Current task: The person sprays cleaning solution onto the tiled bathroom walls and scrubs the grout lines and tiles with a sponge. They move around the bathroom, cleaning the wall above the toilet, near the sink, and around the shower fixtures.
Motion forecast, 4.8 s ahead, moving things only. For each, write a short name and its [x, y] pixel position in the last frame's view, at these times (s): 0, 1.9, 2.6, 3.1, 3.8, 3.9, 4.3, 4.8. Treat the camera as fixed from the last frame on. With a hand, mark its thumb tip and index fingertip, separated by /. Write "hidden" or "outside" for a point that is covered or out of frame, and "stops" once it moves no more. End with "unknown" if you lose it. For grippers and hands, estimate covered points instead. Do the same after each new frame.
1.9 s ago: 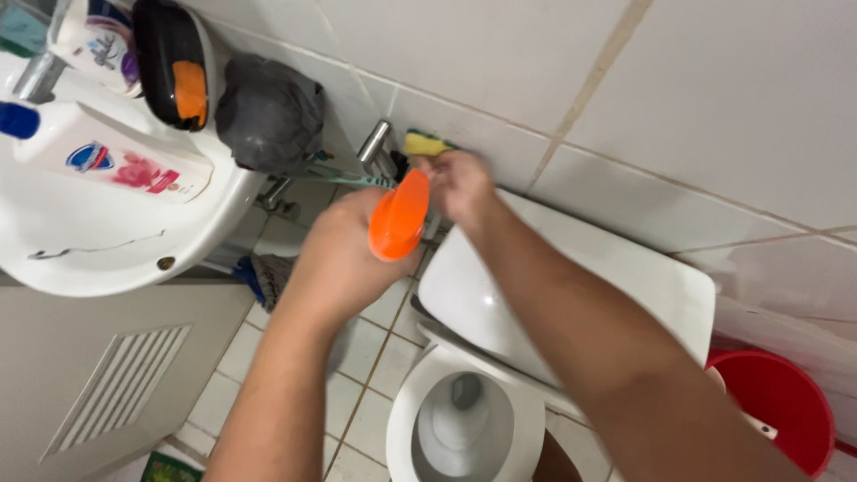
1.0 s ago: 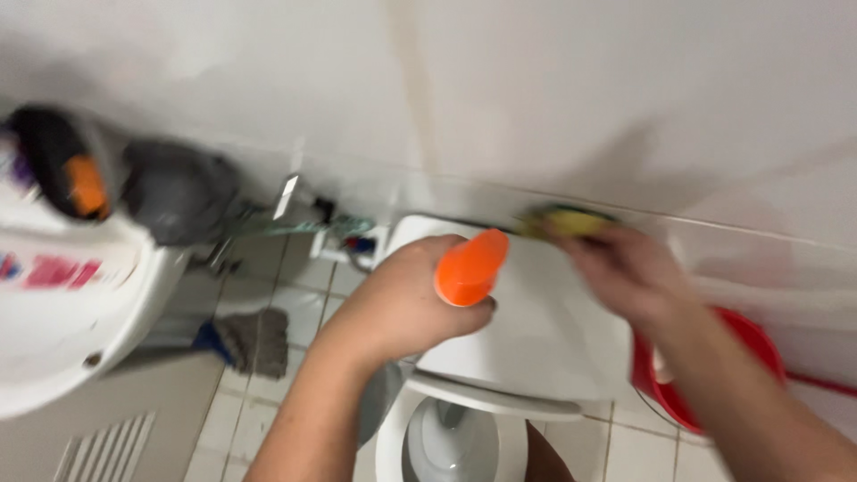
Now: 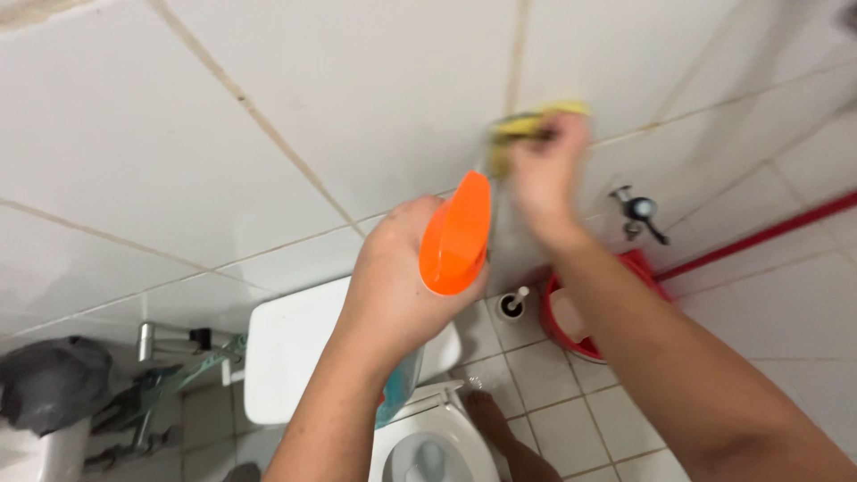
spray bottle with orange trigger head: [442, 278] outside hidden hidden outside [789, 86] [642, 189] [643, 208]
yellow and green sponge: [530, 129] hidden hidden hidden outside outside hidden hidden

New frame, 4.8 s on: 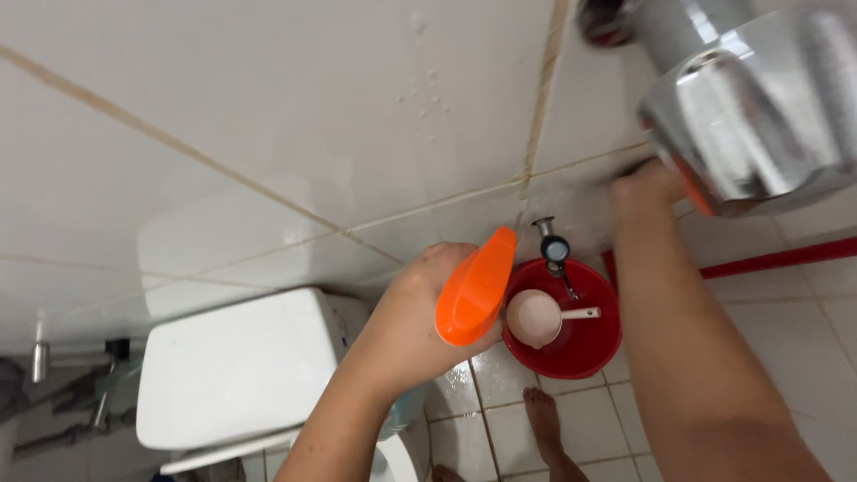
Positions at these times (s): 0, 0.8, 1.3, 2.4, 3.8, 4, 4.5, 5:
spray bottle with orange trigger head: [455, 329] [477, 313] [588, 332] [774, 272] [650, 286] [601, 314] [481, 352] [421, 360]
yellow and green sponge: hidden [506, 197] [740, 111] outside [729, 133] [723, 92] [655, 153] [483, 207]
left hand: [498, 316]/[495, 270] [530, 296]/[525, 257] [678, 266]/[659, 227] [855, 250]/[822, 194] [715, 270]/[683, 219] [656, 283]/[633, 241] [530, 323]/[510, 289] [454, 333]/[440, 314]
right hand: [641, 123]/[660, 138] [665, 148]/[698, 146] [690, 134]/[776, 112] [829, 82]/outside [711, 142]/[729, 129] [699, 104]/[739, 88] [631, 165]/[661, 145] [490, 221]/[488, 209]

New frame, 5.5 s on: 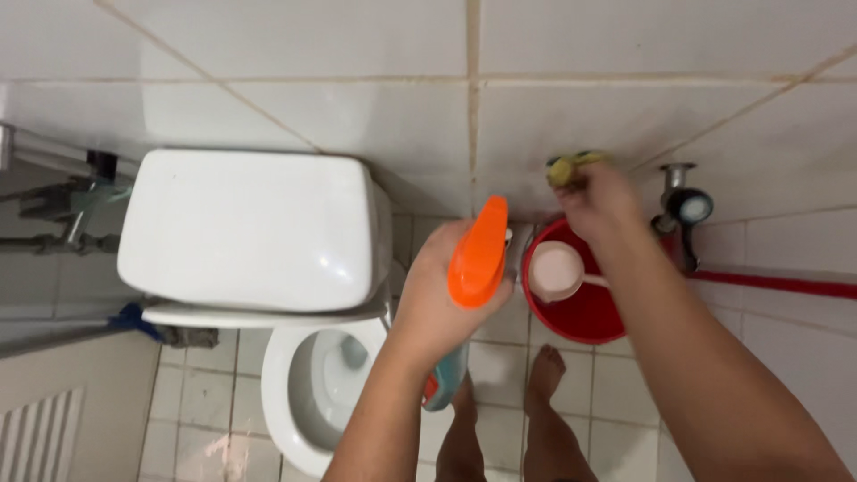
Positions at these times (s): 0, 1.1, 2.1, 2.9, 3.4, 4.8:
spray bottle with orange trigger head: [469, 295] [476, 277] [417, 283] [350, 285] [326, 293] [330, 311]
yellow and green sponge: [573, 167] [555, 173] [516, 112] [405, 154] [426, 135] [477, 163]
left hand: [511, 282]/[504, 238] [519, 266]/[509, 227] [453, 255]/[435, 228] [371, 247]/[357, 232] [351, 256]/[341, 244] [370, 280]/[353, 242]
right hand: [595, 157]/[586, 150] [565, 170]/[559, 160] [532, 127]/[509, 118] [423, 153]/[413, 146] [446, 150]/[432, 148] [487, 151]/[477, 146]

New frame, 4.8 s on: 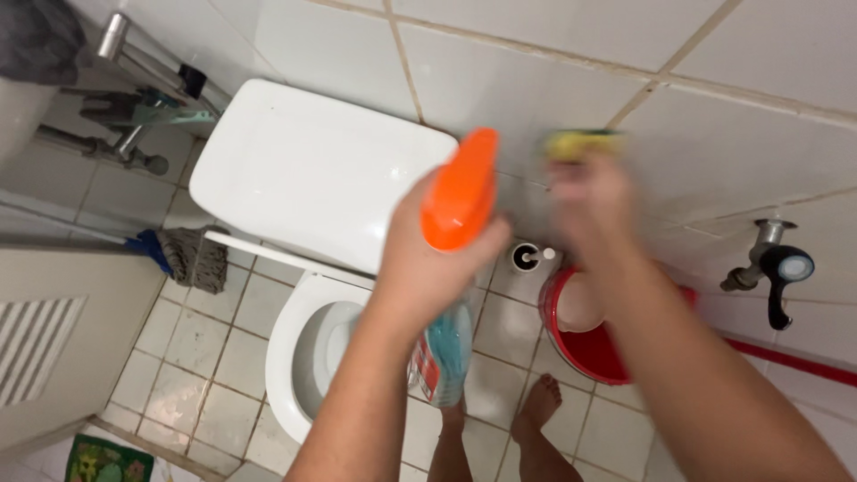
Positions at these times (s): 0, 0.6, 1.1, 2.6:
spray bottle with orange trigger head: [451, 248] [582, 287] [600, 331] [561, 282]
yellow and green sponge: [580, 145] [624, 175] [643, 273] [634, 305]
left hand: [510, 221]/[491, 181] [625, 286]/[604, 258] [649, 317]/[636, 266] [595, 269]/[577, 238]
right hand: [595, 134]/[584, 128] [645, 172]/[629, 167] [665, 278]/[645, 265] [634, 310]/[645, 298]

